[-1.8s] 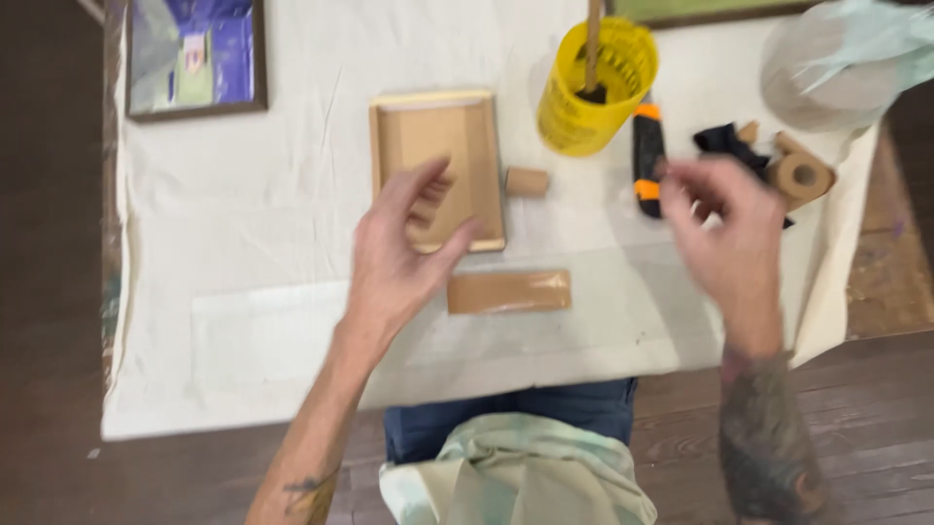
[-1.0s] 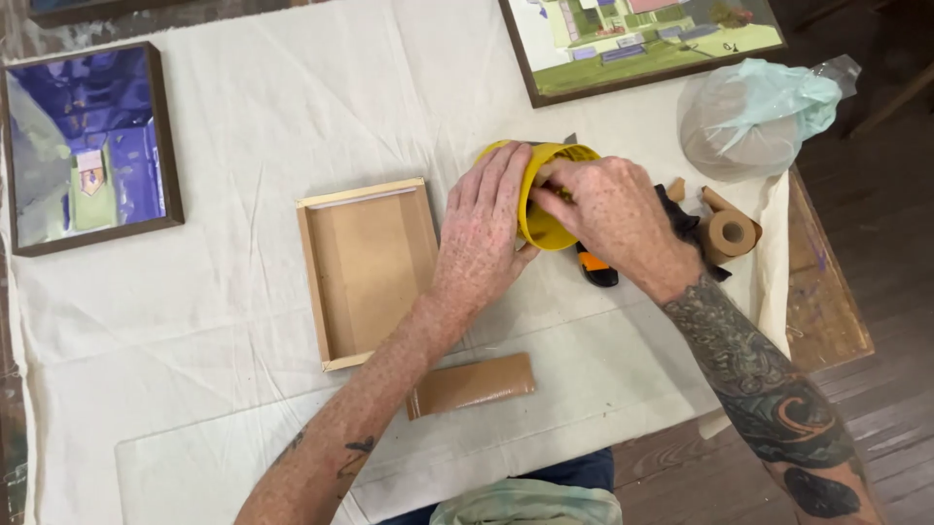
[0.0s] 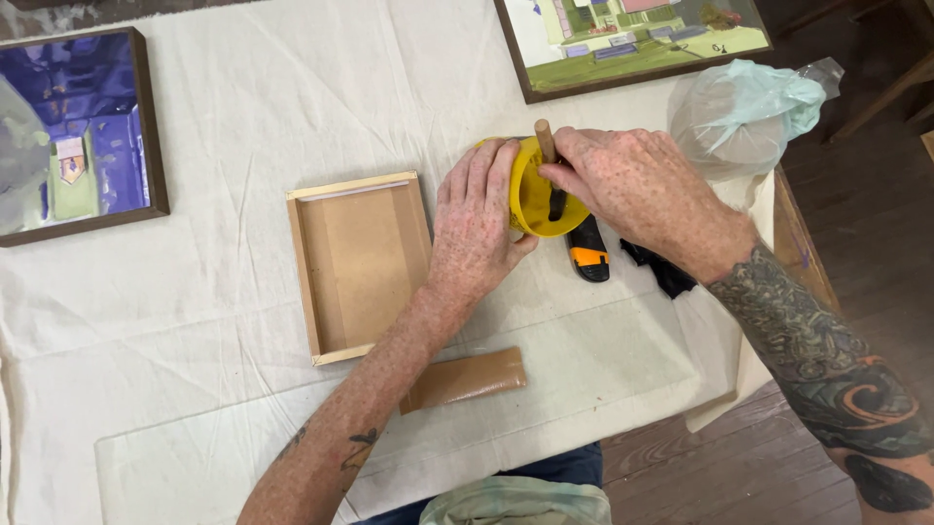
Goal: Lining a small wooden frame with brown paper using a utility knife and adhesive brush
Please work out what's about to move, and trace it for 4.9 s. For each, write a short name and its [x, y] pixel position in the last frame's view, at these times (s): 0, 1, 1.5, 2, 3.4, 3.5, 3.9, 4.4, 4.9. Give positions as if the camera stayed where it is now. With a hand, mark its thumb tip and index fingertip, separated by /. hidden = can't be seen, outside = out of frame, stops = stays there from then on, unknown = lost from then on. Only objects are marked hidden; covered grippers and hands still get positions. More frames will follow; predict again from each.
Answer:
brown paper tape strip: [463, 379] [463, 379] [461, 405] [421, 423] [391, 431] [416, 425] [400, 428] [425, 426] [389, 402]
foam brush with wooden handle: [552, 168] [696, 231] [498, 353] [453, 385] [471, 395] [524, 382] [478, 388] [620, 356] [384, 427]
yellow plastic cup: [537, 190] [498, 195] stops
left hand: [528, 233]/[513, 140] [420, 301]/[398, 252] [403, 409]/[408, 403] [373, 431]/[376, 427] [366, 435]/[367, 433] [363, 435]/[366, 432] [366, 435]/[367, 433] [370, 440]/[367, 436] [529, 450]/[488, 430]
right hand: [554, 168]/[568, 166] [730, 254]/[701, 248] [494, 370]/[483, 367] [435, 413]/[428, 400] [455, 426]/[446, 410] [512, 408]/[511, 392] [460, 413]/[453, 395] [604, 364]/[604, 347] [355, 453]/[376, 426]

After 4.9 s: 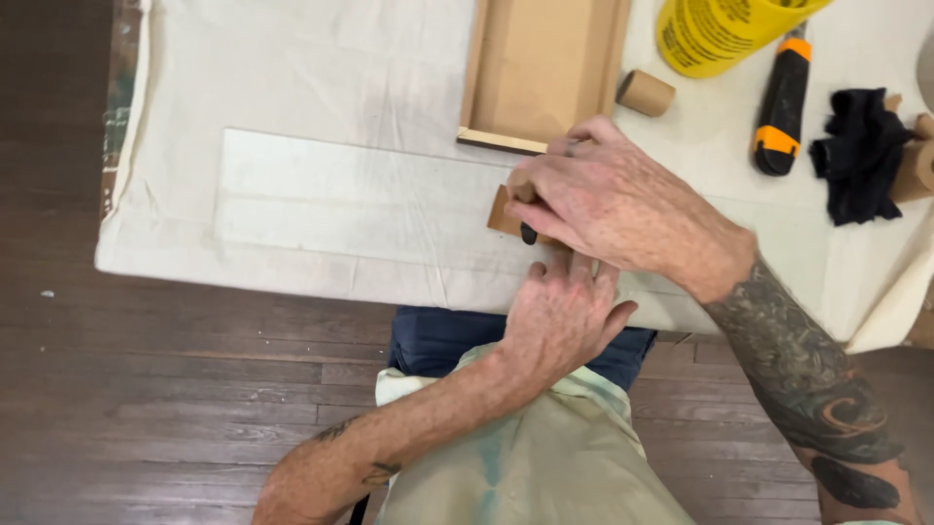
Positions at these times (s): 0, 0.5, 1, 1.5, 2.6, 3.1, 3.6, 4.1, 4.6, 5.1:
brown paper tape strip: [505, 213] [545, 227] [555, 224] [561, 247] [598, 231] [583, 205] [613, 166] [574, 128] [587, 107] [559, 118]
foam brush with wooden handle: [525, 211] [523, 189] outside outside outside outside outside outside outside hidden
small brown paper tube: [645, 93] [645, 93] [645, 93] [662, 95] [749, 113] stops
left hand: [630, 306]/[598, 272] [627, 304]/[600, 243] [598, 289]/[603, 245] [560, 271]/[590, 240] [560, 237]/[595, 187] [424, 122]/[393, 54] [490, 190]/[463, 95] [488, 141]/[468, 49] [503, 117]/[496, 19] [495, 104]/[498, 50]
right hand: [510, 210]/[529, 199] [507, 198]/[529, 186] outside [674, 85]/[692, 58] [615, 250]/[639, 218] [646, 195]/[663, 188] [686, 158]/[710, 155] [643, 140]/[656, 140] [662, 120]/[686, 113] [621, 131]/[631, 123]

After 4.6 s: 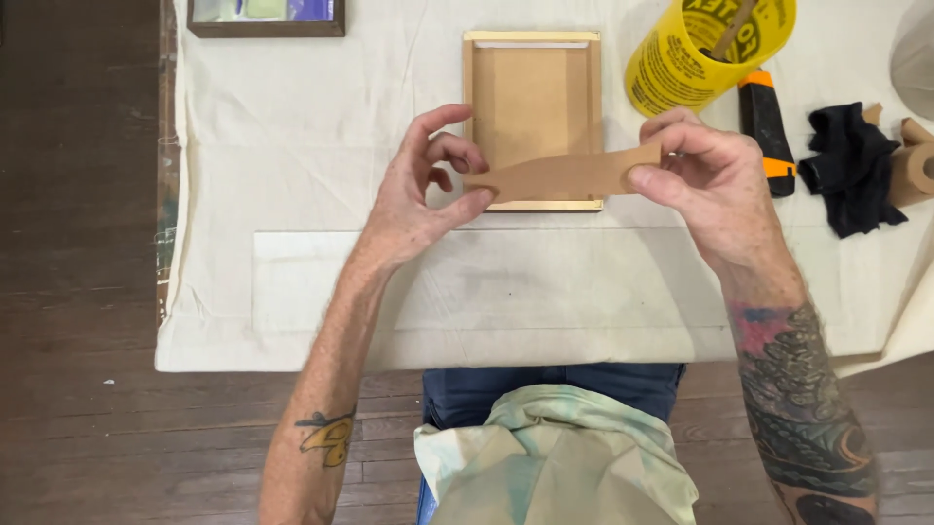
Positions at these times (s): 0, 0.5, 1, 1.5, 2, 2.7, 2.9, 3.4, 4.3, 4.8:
brown paper tape strip: [560, 178] [541, 183] stops
left hand: [488, 196]/[469, 118] [480, 182]/[477, 135] [479, 189]/[479, 141] stops
right hand: [633, 177]/[654, 169] [603, 184]/[611, 174] [590, 186]/[606, 184] [589, 191]/[606, 192] [592, 192]/[601, 185] [589, 197]/[602, 187] [589, 197]/[601, 185] [587, 197]/[600, 188] [609, 194]/[617, 166] [595, 207]/[611, 174]

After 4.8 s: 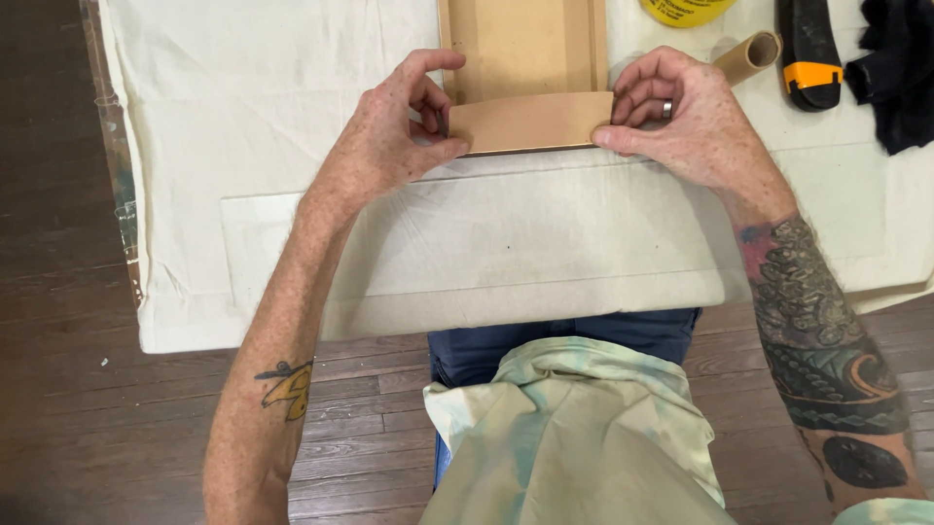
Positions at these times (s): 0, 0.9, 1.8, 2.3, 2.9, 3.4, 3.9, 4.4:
left hand: [457, 148]/[463, 70] [485, 165]/[475, 144] [481, 140]/[470, 171] [482, 141]/[469, 173] [490, 143]/[474, 169] [492, 150]/[471, 168] [446, 159]/[438, 153] [462, 153]/[459, 161]
right hand: [597, 139]/[615, 98] [568, 164]/[587, 146] [531, 147]/[536, 167] [534, 145]/[532, 154] [520, 153]/[519, 162] [536, 151]/[539, 150] [613, 152]/[620, 154] [598, 148]/[602, 151]

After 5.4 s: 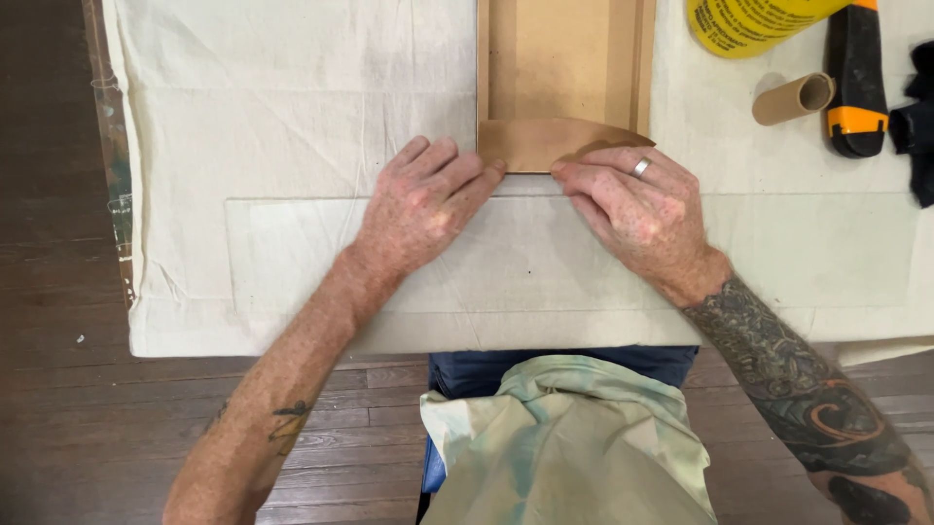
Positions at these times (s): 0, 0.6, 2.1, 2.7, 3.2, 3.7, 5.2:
left hand: [492, 164]/[485, 181] [480, 161]/[471, 176] [529, 167]/[512, 185] [542, 160]/[522, 187] [544, 169]/[525, 185] [568, 160]/[550, 191] [507, 204]/[497, 160]
right hand: [562, 174]/[566, 186] [519, 174]/[520, 191] [560, 172]/[557, 179] [567, 171]/[568, 189] [667, 174]/[676, 178] [638, 173]/[648, 187] [609, 241]/[622, 188]

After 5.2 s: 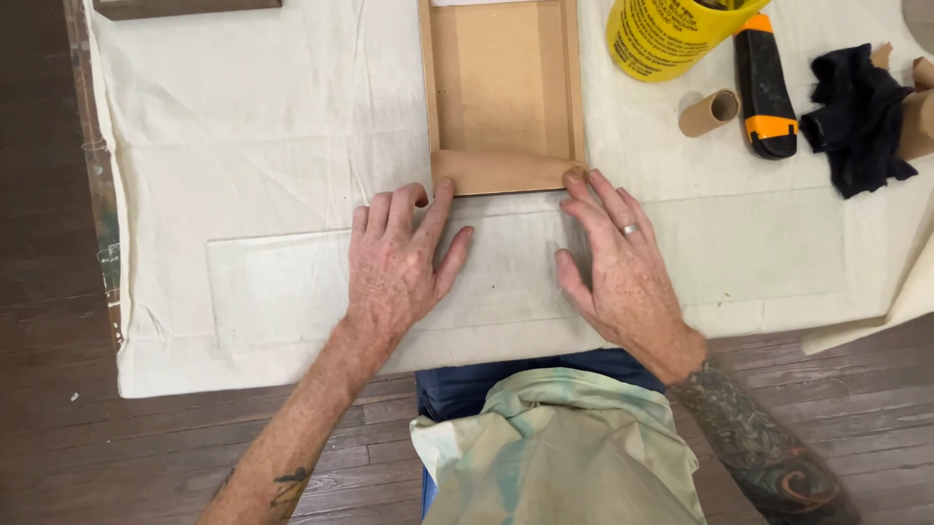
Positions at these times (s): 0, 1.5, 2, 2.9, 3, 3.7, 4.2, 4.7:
left hand: [463, 225]/[449, 186] [396, 96]/[403, 24] [452, 239]/[440, 172] [457, 219]/[436, 176] [444, 173]/[424, 124] [439, 74]/[405, 7] [876, 451]/[878, 309] [809, 279]/[826, 36]
right hand: [560, 251]/[564, 202] [581, 53]/[571, 23] [451, 251]/[439, 179] [640, 210]/[694, 122] [650, 157]/[672, 91] [607, 77]/[582, 37] outside outside/[659, 353]

